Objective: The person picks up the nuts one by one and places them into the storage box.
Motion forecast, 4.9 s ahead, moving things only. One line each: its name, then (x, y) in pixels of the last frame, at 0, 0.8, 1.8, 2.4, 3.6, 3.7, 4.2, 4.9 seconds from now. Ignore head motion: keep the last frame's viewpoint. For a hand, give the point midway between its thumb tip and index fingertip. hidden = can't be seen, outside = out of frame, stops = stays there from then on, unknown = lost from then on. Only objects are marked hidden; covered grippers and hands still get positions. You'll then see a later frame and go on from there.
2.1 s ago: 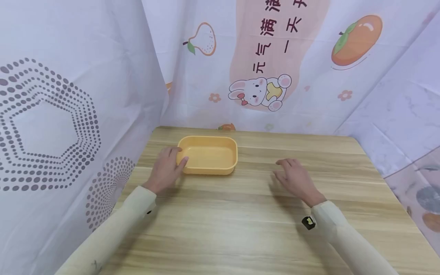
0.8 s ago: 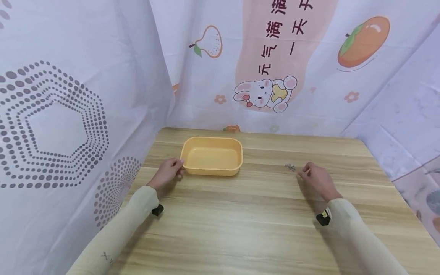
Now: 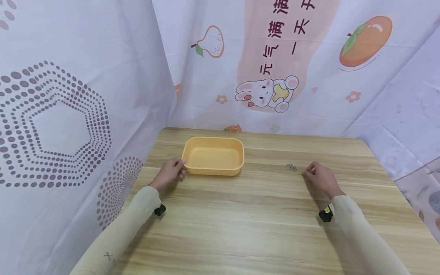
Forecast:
right hand: (306, 173) (296, 171) (296, 173) (300, 173) (297, 171) (297, 172) (296, 170) (294, 168)

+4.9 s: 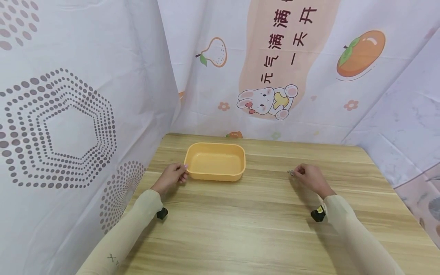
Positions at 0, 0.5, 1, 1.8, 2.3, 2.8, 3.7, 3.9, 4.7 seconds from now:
small metal nut: (292, 173) (288, 171) (283, 170) (278, 169) (274, 169) (270, 168) (262, 167) (260, 167) (254, 167)
right hand: (294, 174) (289, 173) (283, 172) (279, 171) (275, 171) (272, 171) (263, 169) (261, 169) (254, 169)

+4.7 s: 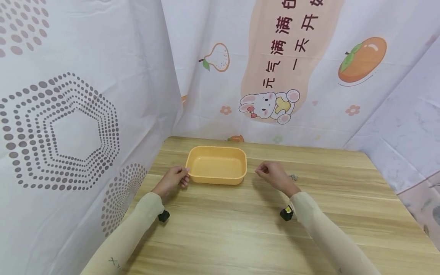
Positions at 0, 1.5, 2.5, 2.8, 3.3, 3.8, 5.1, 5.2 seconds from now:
small metal nut: (256, 171) (246, 171) (242, 173) (242, 173) (215, 160) stops
right hand: (256, 173) (245, 174) (242, 176) (241, 175) (242, 175) (255, 174) (290, 180) (292, 180)

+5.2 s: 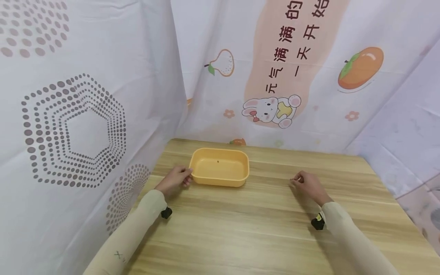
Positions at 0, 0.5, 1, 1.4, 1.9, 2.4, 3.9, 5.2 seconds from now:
small metal nut: hidden hidden hidden hidden hidden (295, 182) (293, 180) (285, 176)

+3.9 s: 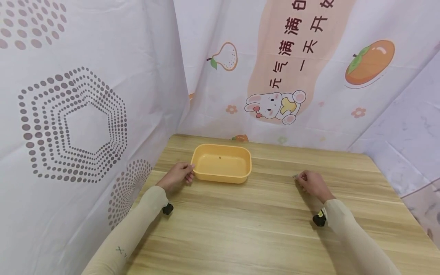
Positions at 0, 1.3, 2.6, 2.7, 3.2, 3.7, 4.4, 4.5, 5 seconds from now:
small metal nut: (296, 178) (288, 173) (279, 168) (279, 169) (276, 168) (273, 167) (268, 165) (267, 165) (263, 163)
right hand: (299, 181) (290, 175) (281, 170) (280, 170) (277, 169) (275, 169) (269, 167) (268, 167) (264, 165)

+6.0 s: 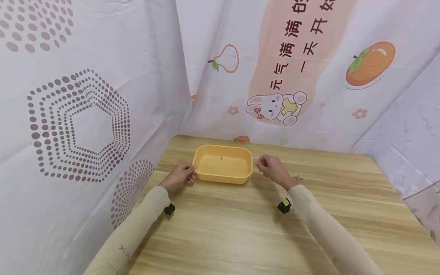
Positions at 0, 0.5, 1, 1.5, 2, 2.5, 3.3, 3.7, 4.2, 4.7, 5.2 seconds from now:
small metal nut: (256, 163) (252, 163) (248, 163) (245, 163) hidden hidden hidden hidden hidden hidden hidden
right hand: (256, 165) (251, 165) (247, 165) (245, 165) (247, 167) (248, 169) (249, 169) (251, 168) (258, 170) (268, 173) (280, 176)

